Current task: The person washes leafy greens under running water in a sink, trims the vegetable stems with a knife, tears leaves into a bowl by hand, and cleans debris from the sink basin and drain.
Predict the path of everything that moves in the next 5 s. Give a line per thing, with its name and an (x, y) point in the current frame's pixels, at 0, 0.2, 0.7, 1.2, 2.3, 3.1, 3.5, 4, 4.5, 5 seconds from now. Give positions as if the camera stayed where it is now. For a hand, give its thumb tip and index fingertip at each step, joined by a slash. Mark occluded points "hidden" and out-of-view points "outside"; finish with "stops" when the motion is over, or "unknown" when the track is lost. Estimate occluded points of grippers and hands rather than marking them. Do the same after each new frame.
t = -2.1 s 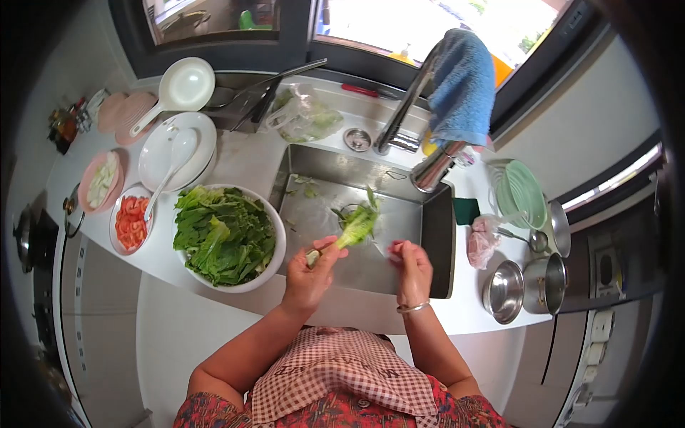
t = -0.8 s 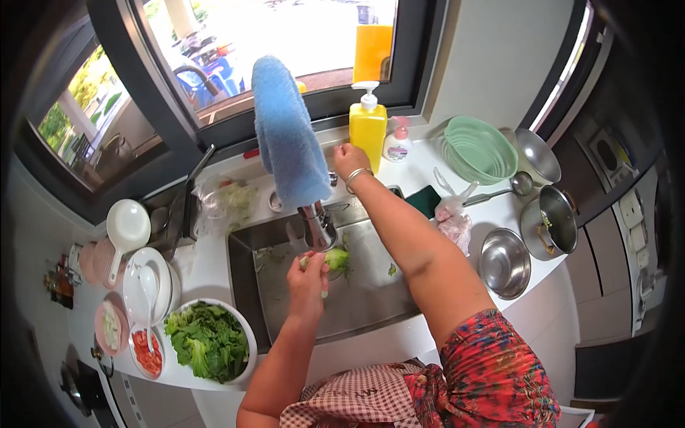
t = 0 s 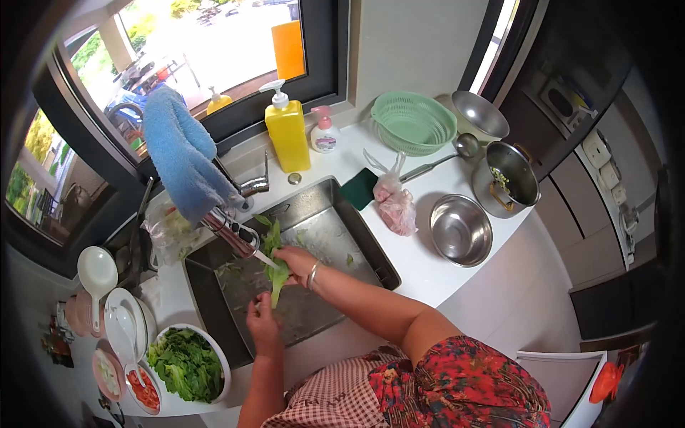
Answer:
leafy green lettuce stalk: (275, 263) (275, 272) (293, 265) (281, 263) (254, 285) (254, 285) (272, 283) (299, 264) (268, 255) (282, 276)
small knife with pale green handle: (258, 301) (248, 293) (273, 277) (263, 277) (240, 296) hidden hidden (294, 272) (255, 250) (277, 292)
chrome faucet lever handle: (265, 169) (265, 169) (265, 169) (265, 169) (265, 169) (265, 169) (265, 169) (265, 169) (276, 171) (286, 174)
left hand: (265, 297)/(267, 296) (257, 281)/(256, 280) (282, 270)/(285, 274) (278, 271)/(276, 271) (250, 285)/(251, 290) (257, 290)/(257, 287) (263, 291)/(271, 293) (272, 389)/(239, 377) (293, 296)/(286, 294) (265, 277)/(276, 275)
right hand: (272, 252)/(269, 256) (271, 260)/(269, 258) (291, 257)/(293, 255) (282, 260)/(281, 258) (391, 338)/(376, 291) (280, 279)/(278, 287) (276, 309)/(272, 298) (297, 276)/(296, 276) (260, 257)/(261, 254) (281, 284)/(280, 279)

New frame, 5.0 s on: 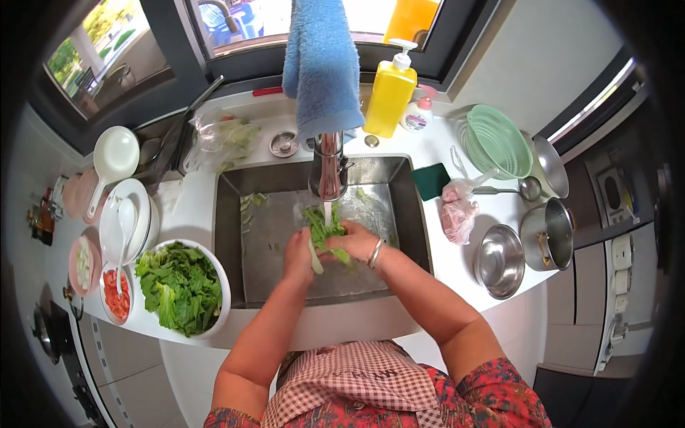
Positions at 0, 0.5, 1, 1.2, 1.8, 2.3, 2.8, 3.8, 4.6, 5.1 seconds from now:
leafy green lettuce stalk: (327, 232) (314, 125) (334, 215) (331, 234) (309, 260) (311, 267) (302, 276) (294, 282) stops
small knife with pale green handle: (312, 246) (280, 260) (280, 284) (286, 289) (281, 306) (279, 325) (279, 326) (291, 319) hidden hidden
left hand: (308, 226)/(318, 228) (288, 262)/(292, 258) (288, 289)/(296, 283) (289, 300)/(295, 292) (300, 316)/(297, 311) (278, 333)/(277, 321) (280, 334)/(278, 321) (277, 329)/(278, 320) (271, 324)/(275, 317) (275, 319)/(279, 308)
right hand: (324, 240)/(322, 234) (339, 122)/(342, 113) (334, 202)/(327, 204) (336, 218)/(330, 222) (323, 230)/(298, 240) (312, 242)/(305, 246) (299, 251)/(294, 257) (293, 266)/(284, 272) (289, 270)/(279, 271) (299, 269)/(289, 270)

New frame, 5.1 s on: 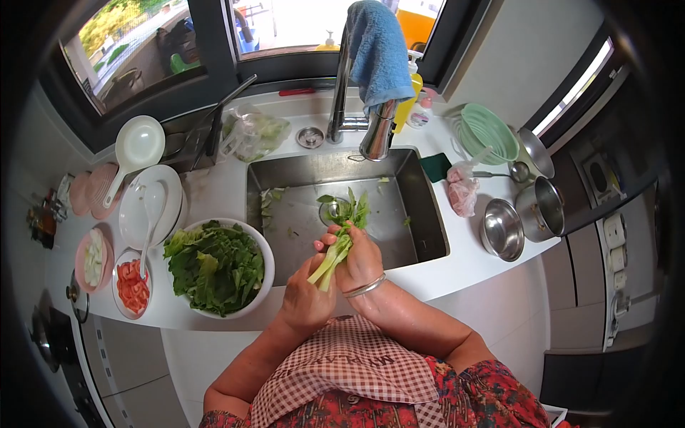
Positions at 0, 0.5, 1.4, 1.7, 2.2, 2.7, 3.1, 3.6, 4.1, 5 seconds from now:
leafy green lettuce stalk: (342, 239) (335, 242) (318, 241) (283, 258) (253, 260) (242, 228) (263, 231) (267, 234) (227, 263) (219, 273)
small knife with pale green handle: hidden hidden (274, 246) (238, 249) (196, 274) (154, 287) (161, 285) (170, 283) (179, 281) hidden
left hand: (330, 270)/(333, 259) (331, 270)/(335, 251) (302, 240)/(305, 230) (262, 246)/(272, 240) (204, 275)/(227, 267) (167, 288)/(151, 274) (223, 270)/(179, 240) (227, 259)/(193, 243) (161, 289)/(167, 271) (212, 285)/(221, 284)
right hand: (348, 225)/(340, 225) (345, 226)/(331, 229) (341, 229)/(316, 242) (334, 272)/(337, 233) (257, 272)/(256, 273) (245, 237)/(243, 247) (262, 238)/(263, 247) (266, 239)/(264, 248) (232, 264)/(229, 284) (224, 282)/(233, 293)

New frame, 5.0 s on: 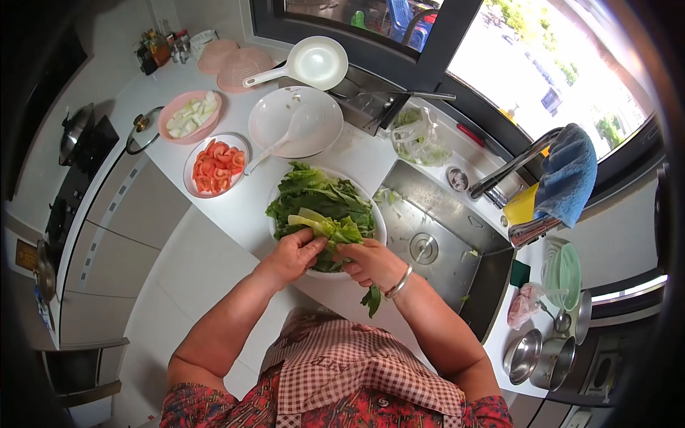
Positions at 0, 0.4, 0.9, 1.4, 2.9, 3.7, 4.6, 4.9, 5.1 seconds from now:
leafy green lettuce stalk: (340, 233) (390, 251) (373, 242) (337, 230) (384, 223) hidden hidden hidden hidden
small knife with pale green handle: hidden hidden hidden (308, 212) (334, 236) (276, 258) (289, 220) (294, 207) (297, 199)
left hand: (325, 238)/(329, 242) (329, 229)/(327, 235) (348, 234)/(348, 236) (336, 212)/(337, 216) (335, 231)/(342, 247) (295, 265)/(293, 267) (306, 198)/(305, 189) (310, 194)/(304, 176) (304, 202)/(300, 189)
right hand: (341, 245)/(339, 258) (394, 232)/(369, 235) (369, 257)/(361, 228) (359, 250)/(345, 246) (383, 212)/(385, 219) (322, 219)/(328, 216) (326, 237)/(327, 212) (322, 240)/(330, 205) (323, 239)/(328, 206)

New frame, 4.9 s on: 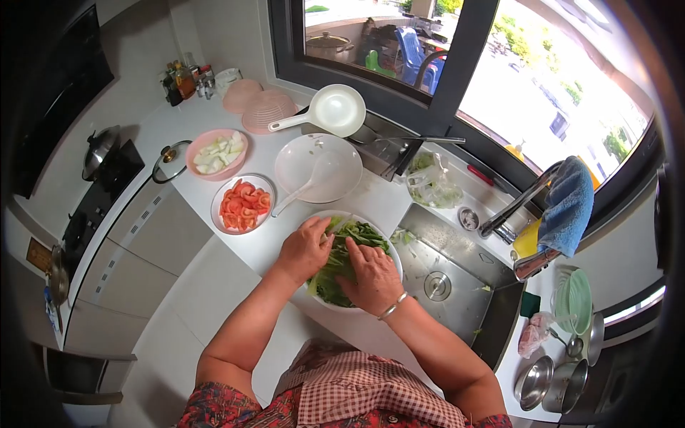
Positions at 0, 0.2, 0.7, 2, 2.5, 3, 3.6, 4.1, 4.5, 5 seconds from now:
small knife with pale green handle: (319, 249) (322, 241) (333, 255) (478, 301) (486, 297) (481, 302) (450, 309) (426, 330) (441, 337) (443, 298)
chrome faucet lever handle: hidden hidden hidden (527, 235) (521, 244) (514, 253) hidden hidden hidden hidden
left hand: (333, 237)/(328, 220) (328, 244)/(324, 233) (334, 262)/(334, 256) (486, 292)/(489, 299) (494, 289)/(497, 295) (490, 296)/(492, 301) (445, 318)/(442, 299) (424, 341)/(425, 323) (439, 349)/(439, 333) (437, 307)/(456, 286)
right hand: (343, 278)/(351, 247) (345, 277)/(349, 248) (361, 265)/(359, 260) (515, 252)/(524, 244) (522, 215)/(521, 218) (519, 245)/(512, 247) (469, 289)/(466, 295) (515, 222)/(521, 222) (491, 271)/(495, 265) (482, 356)/(488, 346)

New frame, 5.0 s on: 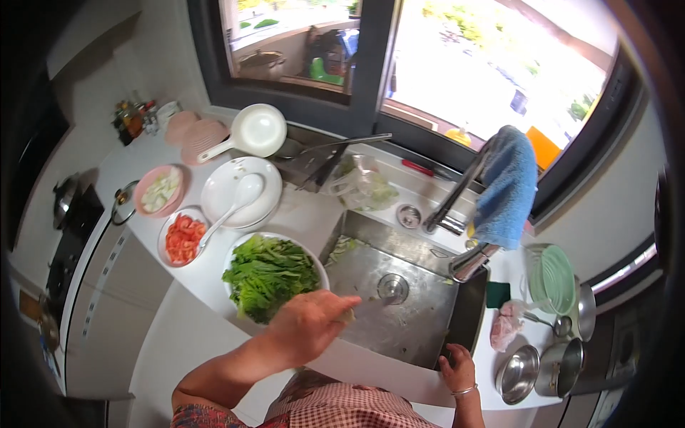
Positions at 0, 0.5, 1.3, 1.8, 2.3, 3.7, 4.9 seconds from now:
small knife with pale green handle: (348, 315) (398, 186) hidden hidden (455, 189) stops
round metal drain cover: (393, 289) (393, 289) (393, 289) (393, 289) (393, 289) (413, 282) (443, 338)
left hand: (343, 325)/(359, 302) (388, 190)/(396, 178) (450, 179)/(450, 177) (438, 180)/(435, 175) (383, 265)/(381, 262) (411, 277)/(409, 273) (414, 320)/(419, 315)
right hand: (442, 359)/(449, 347) (440, 373)/(442, 366) (438, 372)/(445, 369) stops

